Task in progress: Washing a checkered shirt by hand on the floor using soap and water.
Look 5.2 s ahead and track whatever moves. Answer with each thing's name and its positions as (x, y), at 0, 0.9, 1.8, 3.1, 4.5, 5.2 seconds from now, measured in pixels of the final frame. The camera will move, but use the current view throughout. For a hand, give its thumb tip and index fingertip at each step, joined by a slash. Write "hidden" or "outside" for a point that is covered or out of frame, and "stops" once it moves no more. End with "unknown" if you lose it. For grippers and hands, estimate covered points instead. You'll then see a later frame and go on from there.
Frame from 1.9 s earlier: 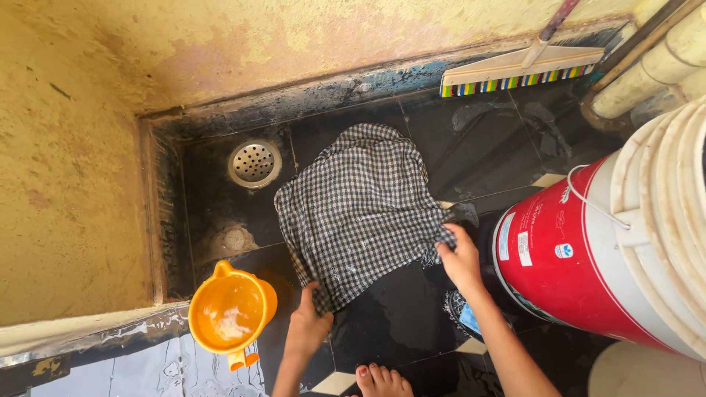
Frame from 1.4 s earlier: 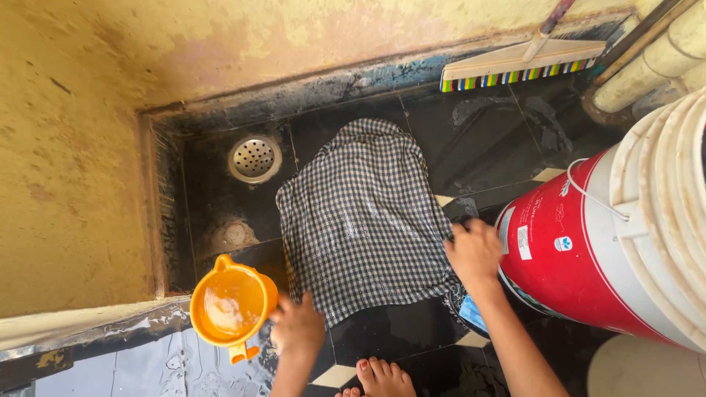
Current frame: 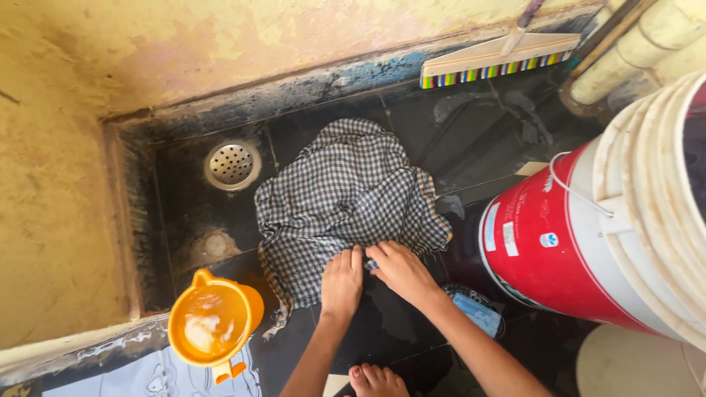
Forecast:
black and white checkered shirt: (351, 206) (351, 224) (347, 228) stops
blue soap bar: (478, 314) (478, 314) (478, 314) (442, 297) (327, 295) (335, 287)
orange plastic mug: (213, 321) (213, 321) (213, 321) (213, 321) (177, 344) (220, 336)
left hand: (355, 269)/(355, 247) (308, 354)/(326, 321) (434, 349)/(427, 306) (444, 331)/(444, 295) (242, 315)/(214, 294) (292, 329)/(286, 294)
right hand: (373, 271)/(370, 254) (431, 311)/(414, 292) (441, 344)/(434, 311) (453, 316)/(454, 298) (302, 294)/(301, 286) (312, 279)/(307, 274)

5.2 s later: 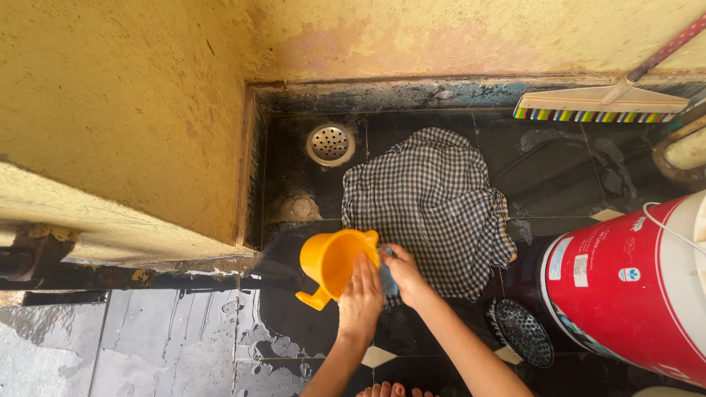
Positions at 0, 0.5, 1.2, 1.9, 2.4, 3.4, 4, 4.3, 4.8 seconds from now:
blue soap bar: (387, 272) (391, 276) (423, 232) (389, 264) (407, 271) (400, 264) (401, 264) (382, 289) (384, 292)
orange plastic mug: (340, 265) (310, 255) (289, 240) stops
left hand: (363, 289)/(366, 258) (335, 273)/(335, 241) (368, 309)/(376, 292) (366, 313)/(374, 302) (372, 269)/(362, 245) (376, 300)/(380, 288) (376, 311)/(361, 267) (379, 327)/(362, 269) (369, 340)/(370, 271)
right hand: (384, 254)/(378, 249) (382, 245)/(381, 256) (407, 251)/(401, 235) (391, 277)/(368, 273) (403, 287)/(391, 273) (388, 279)/(382, 267) (394, 275)/(392, 268) (387, 306)/(386, 286) (384, 308)/(371, 305)

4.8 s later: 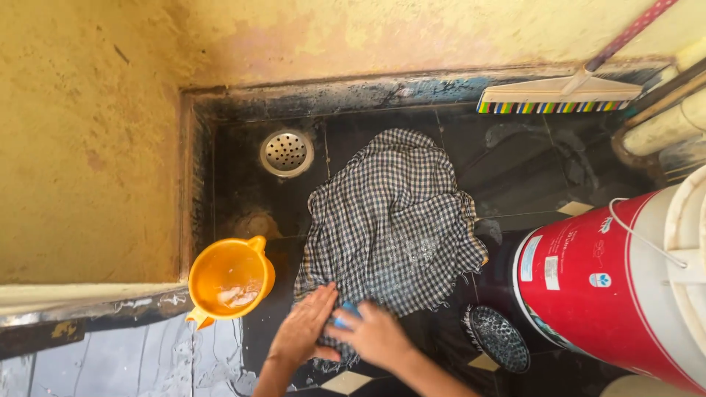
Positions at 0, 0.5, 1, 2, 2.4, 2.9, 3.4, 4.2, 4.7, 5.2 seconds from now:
black and white checkered shirt: (389, 226) (383, 221) (384, 220) (373, 232) (377, 230) (377, 231) (374, 233) (376, 228) stops
blue soap bar: (345, 316) (387, 269) (414, 264) (395, 265) (433, 247) (437, 245) (417, 255) (434, 259) (418, 254) (412, 236)
left hand: (335, 366)/(333, 289) (361, 308)/(359, 279) (337, 292)/(325, 264) (324, 322)/(309, 291) (322, 320)/(312, 290) (334, 319)/(328, 289) (331, 320)/(321, 290) (322, 311)/(321, 283) (327, 319)/(323, 290) (330, 325)/(320, 295)
right hand: (348, 331)/(334, 329) (393, 288)/(379, 270) (410, 281)/(395, 258) (396, 279)/(385, 261) (420, 258)/(420, 241) (437, 266)/(429, 239) (414, 268)/(412, 259) (426, 265)/(431, 261) (421, 272)/(403, 251) (412, 246)/(400, 238)

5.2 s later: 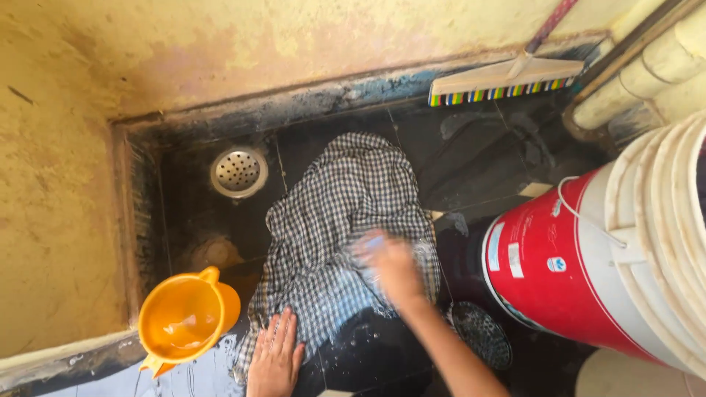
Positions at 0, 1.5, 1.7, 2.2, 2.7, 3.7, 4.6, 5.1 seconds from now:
black and white checkered shirt: (344, 240) (343, 239) (342, 246) (351, 249) (343, 241) (340, 257) (342, 247) (344, 242)
blue soap bar: (373, 244) (351, 259) (393, 236) (393, 236) (345, 263) (381, 244) (361, 255) (370, 246)
left hand: (303, 346)/(290, 317) (322, 341)/(283, 304) (324, 343)/(286, 304) (329, 345)/(284, 303) (331, 324)/(312, 290) (320, 348)/(284, 308) (305, 271)/(301, 277) (304, 255)/(287, 247)
right hand: (373, 254)/(361, 247) (353, 268)/(352, 266) (391, 240)/(388, 234) (393, 243)/(394, 234) (351, 291)/(333, 276) (383, 256)/(373, 238) (356, 260)/(361, 258) (360, 244)/(371, 244)

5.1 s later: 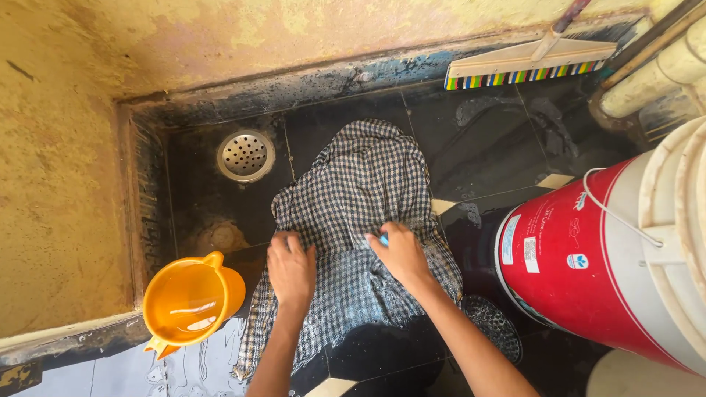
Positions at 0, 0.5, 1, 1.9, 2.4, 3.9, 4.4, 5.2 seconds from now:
black and white checkered shirt: (355, 234) (357, 244) (362, 242) (361, 277) (368, 272) (374, 212) (377, 215) (361, 210)
blue soap bar: (383, 239) (408, 254) (407, 296) (422, 265) (437, 284) (440, 162) (443, 267) (431, 300)
left hand: (314, 246)/(297, 237) (291, 258)/(292, 252) (319, 288)/(313, 276) (335, 282)/(325, 279) (327, 275)/(331, 265) (328, 173)/(315, 135) (330, 256)/(327, 256) (299, 320)/(306, 314)
right hand: (372, 237)/(383, 237) (389, 249)/(396, 253) (397, 306)/(398, 307) (403, 270)/(406, 266) (434, 249)/(429, 231) (418, 147)/(414, 124) (414, 245)/(418, 235) (428, 312)/(427, 284)

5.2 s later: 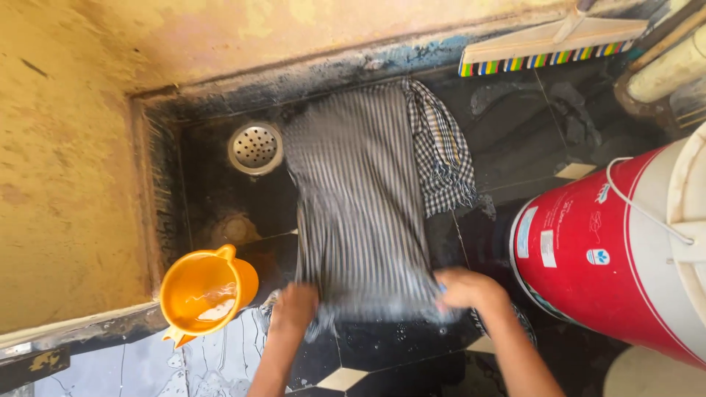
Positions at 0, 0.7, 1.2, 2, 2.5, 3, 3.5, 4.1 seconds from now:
black and white checkered shirt: (370, 198) (360, 214) (371, 221) (374, 219) stops
blue soap bar: (442, 290) (404, 229) (384, 243) (371, 239) (362, 236) (309, 270) (350, 225) (349, 223)
left hand: (308, 310)/(316, 305) (350, 330)/(314, 293) (356, 356)/(310, 298) (364, 360)/(304, 300) (362, 363)/(300, 302) (362, 362)/(299, 303) (360, 366)/(300, 301) (357, 364)/(288, 305)
right hand: (439, 302)/(438, 274) (392, 244)/(383, 228) (370, 256)/(371, 242) (344, 283)/(334, 268) (358, 243)/(364, 222) (315, 281)/(293, 278) (334, 238)/(344, 253) (351, 235)/(351, 216)

